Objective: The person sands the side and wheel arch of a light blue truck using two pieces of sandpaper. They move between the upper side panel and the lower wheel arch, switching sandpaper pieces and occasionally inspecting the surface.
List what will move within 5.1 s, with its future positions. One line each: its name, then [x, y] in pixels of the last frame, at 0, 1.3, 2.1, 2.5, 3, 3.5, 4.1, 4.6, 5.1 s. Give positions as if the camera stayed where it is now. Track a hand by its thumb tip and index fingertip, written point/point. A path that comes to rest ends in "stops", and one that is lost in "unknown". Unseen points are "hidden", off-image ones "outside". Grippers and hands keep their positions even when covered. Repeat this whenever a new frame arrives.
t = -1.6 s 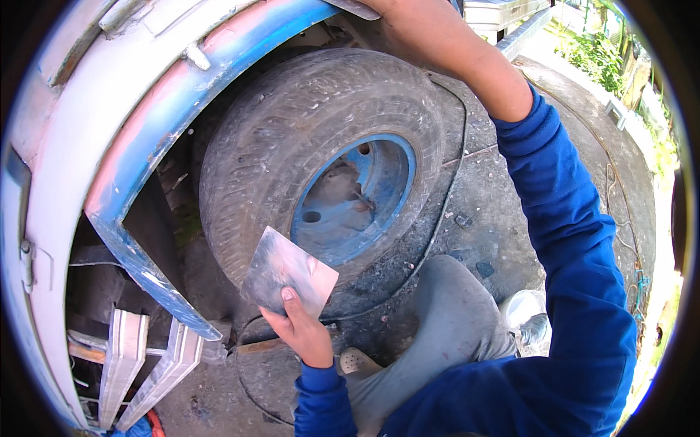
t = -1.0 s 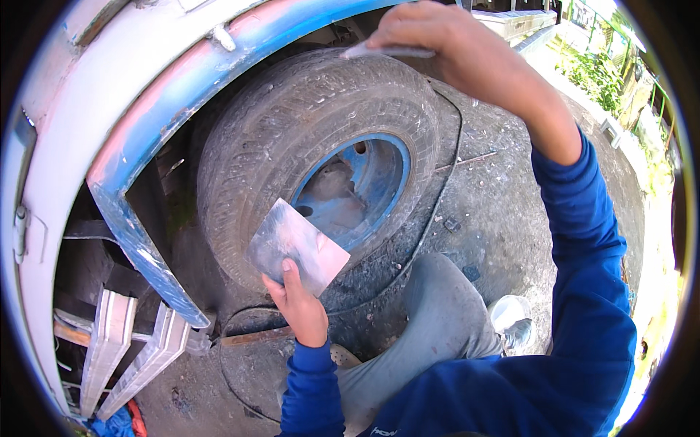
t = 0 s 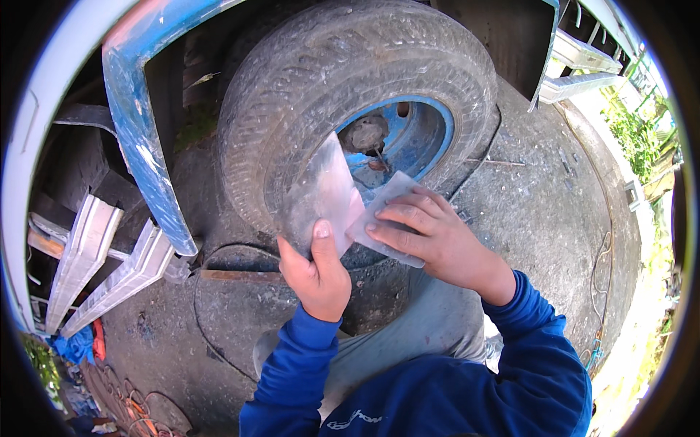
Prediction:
pink-smeared grey rectangular sheet: [326, 197] [326, 199] [345, 186] [369, 208] [409, 245] [362, 228] [352, 219] stops
pink-smeared grey rectangular sheet: [394, 219] outside [396, 236] [392, 215] [389, 197] [349, 165] [356, 159] [367, 158] [368, 160]
left hand: [311, 224]/[293, 203] [318, 216]/[300, 195] [340, 200]/[336, 185] [350, 209]/[351, 189] [397, 244]/[394, 217] [346, 224]/[347, 200] [337, 215]/[338, 193] stops
right hand: [411, 244]/[378, 230] [536, 1]/outside [410, 263]/[379, 246] [436, 221]/[422, 203] [439, 190]/[405, 190] [465, 207]/[461, 183] [473, 215]/[476, 185] [524, 25]/outside outside

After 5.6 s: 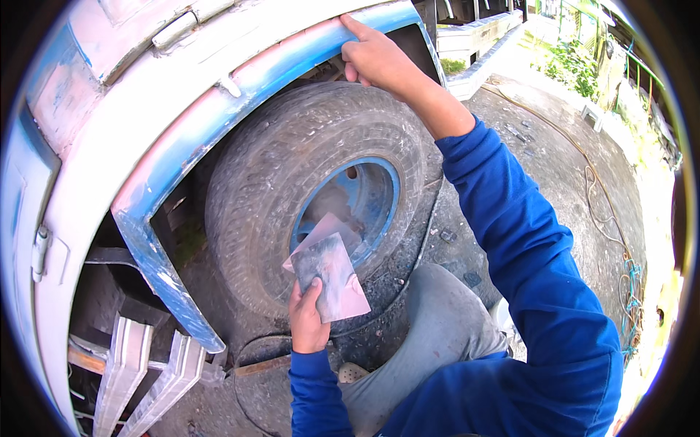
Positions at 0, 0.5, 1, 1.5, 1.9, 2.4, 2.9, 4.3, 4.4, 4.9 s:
pink-smeared grey rectangular sheet: [330, 277] [334, 276] [339, 271] [352, 271] [362, 278] [371, 273] [383, 270] [380, 278] [381, 277] [372, 281]
pink-smeared grey rectangular sheet: [325, 234] [330, 233] [336, 231] [346, 230] [348, 238] [357, 234] [368, 232] [367, 239] [367, 238] [354, 243]
left hand: [316, 280]/[312, 263] [321, 276]/[319, 260] [326, 271]/[324, 256] [341, 271]/[339, 257] [353, 276]/[351, 262] [361, 270]/[362, 255] [372, 267]/[375, 254] [369, 275]/[371, 262] [369, 274]/[372, 261] [362, 280]/[361, 264]
right hand: [347, 52]/[345, 20] [317, 71]/[320, 35] [268, 104]/[279, 60] [254, 117]/[234, 87] [304, 69]/[251, 62] [291, 54]/[240, 60] [317, 34]/[260, 47] [391, 14]/[342, 18] [390, 12]/[341, 17] [389, 16]/[346, 15]

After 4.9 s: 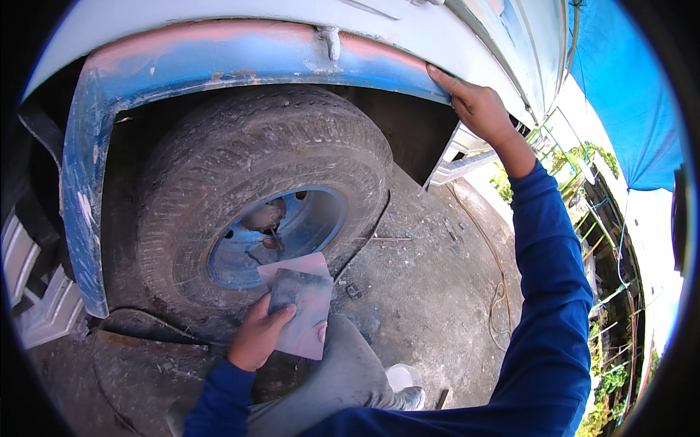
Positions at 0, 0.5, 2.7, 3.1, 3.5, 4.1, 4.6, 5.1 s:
pink-smeared grey rectangular sheet: [300, 312] [281, 305] [276, 298] [270, 288] [263, 284] [266, 289] [270, 288] [285, 290]
pink-smeared grey rectangular sheet: [296, 268] [286, 261] [295, 270] [290, 260] [283, 258] [285, 265] [292, 266] [303, 264]
left hand: [291, 308]/[293, 291] [271, 301]/[273, 283] [272, 290]/[281, 283] [265, 280]/[274, 275] [260, 276]/[268, 271] [261, 280]/[270, 277] [267, 280]/[274, 275] [282, 282]/[291, 275]
right hand: [456, 93]/[430, 67] [412, 136]/[417, 129] [347, 100]/[347, 80] [295, 55]/[300, 34] [299, 43]/[295, 45] [276, 78]/[267, 55] [219, 76]/[200, 61] [292, 130]/[279, 89]

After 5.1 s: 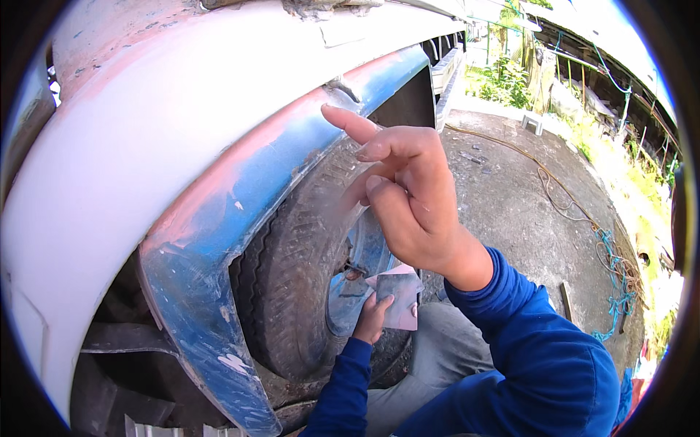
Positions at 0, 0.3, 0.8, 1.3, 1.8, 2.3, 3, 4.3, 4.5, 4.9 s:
pink-smeared grey rectangular sheet: [397, 300] [397, 309] [402, 313] [425, 317] [432, 304] [436, 304] [429, 305] [419, 320] [428, 331] [433, 320]
pink-smeared grey rectangular sheet: [396, 271] [395, 280] [398, 284] [402, 289] [409, 276] [413, 275] [406, 278] [380, 302] hidden hidden
left hand: [391, 297]/[392, 287] [391, 304]/[390, 295] [394, 307]/[390, 296] [419, 315]/[411, 307] [424, 302]/[417, 294] [428, 302]/[421, 296] [424, 304]/[416, 296] [410, 312]/[402, 303] [409, 310]/[394, 299] [412, 299]/[395, 290]
right hand: [378, 179]/[362, 157] [355, 147]/[351, 112] [298, 232]/[289, 209] [319, 190]/[306, 181] [362, 126]/[322, 104] [370, 144]/[357, 130] [358, 130]/[331, 111] [271, 202]/[277, 171] [214, 279]/[217, 246] [323, 402]/[280, 409]

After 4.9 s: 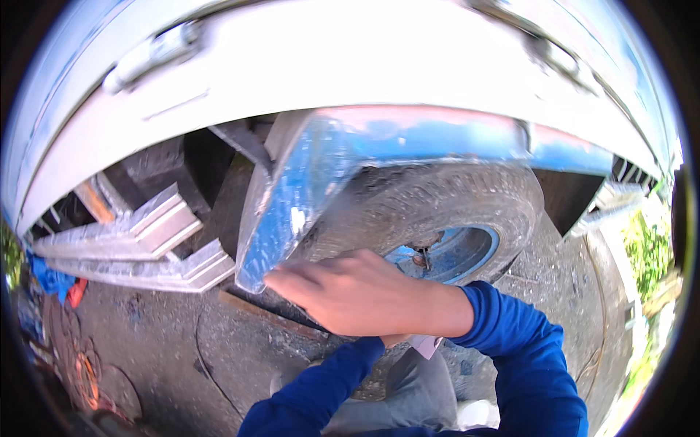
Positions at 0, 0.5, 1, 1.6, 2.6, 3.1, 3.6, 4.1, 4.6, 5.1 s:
pink-smeared grey rectangular sheet: [424, 345] [336, 406] hidden hidden hidden hidden hidden hidden hidden hidden
left hand: [431, 317]/[429, 299] [316, 406]/[316, 383] unknown
right hand: [311, 300]/[283, 275] [442, 345]/[380, 290] unknown

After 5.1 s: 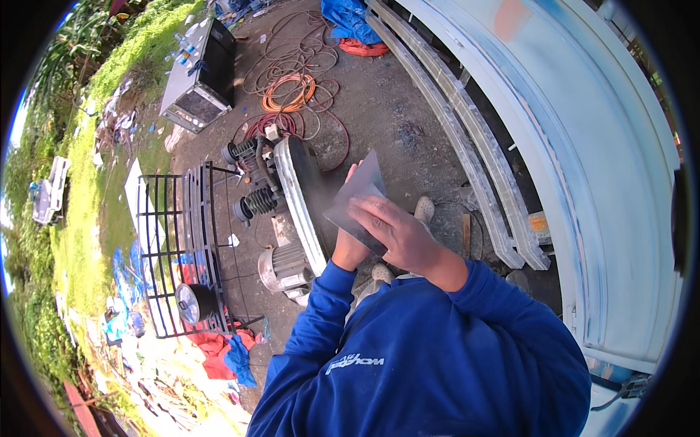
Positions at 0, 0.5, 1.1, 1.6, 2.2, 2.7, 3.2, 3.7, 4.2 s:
pink-smeared grey rectangular sheet: [348, 211] [334, 141] [343, 74] [292, 35] [274, 29] [270, 11] [243, 21] [183, 68] [150, 97]
pink-smeared grey rectangular sheet: [369, 188] [341, 120] [336, 55] [295, 26] [267, 17] [262, 4] [235, 12] [177, 64] [146, 72]
left hand: [383, 204]/[357, 168] [350, 148]/[327, 125] [357, 75]/[334, 60] [305, 36]/[288, 28] [279, 28]/[264, 29] [274, 10]/[258, 12] [248, 19]/[235, 23] [189, 62]/[181, 69] [146, 98]/[149, 102]
right hand: [372, 237]/[352, 210] [355, 137]/[336, 114] [344, 62]/[336, 53] [296, 25]/[291, 24] [269, 20]/[264, 20] [263, 6]/[259, 7] [237, 13]/[233, 14] [178, 63]/[178, 65] [149, 72]/[143, 75]

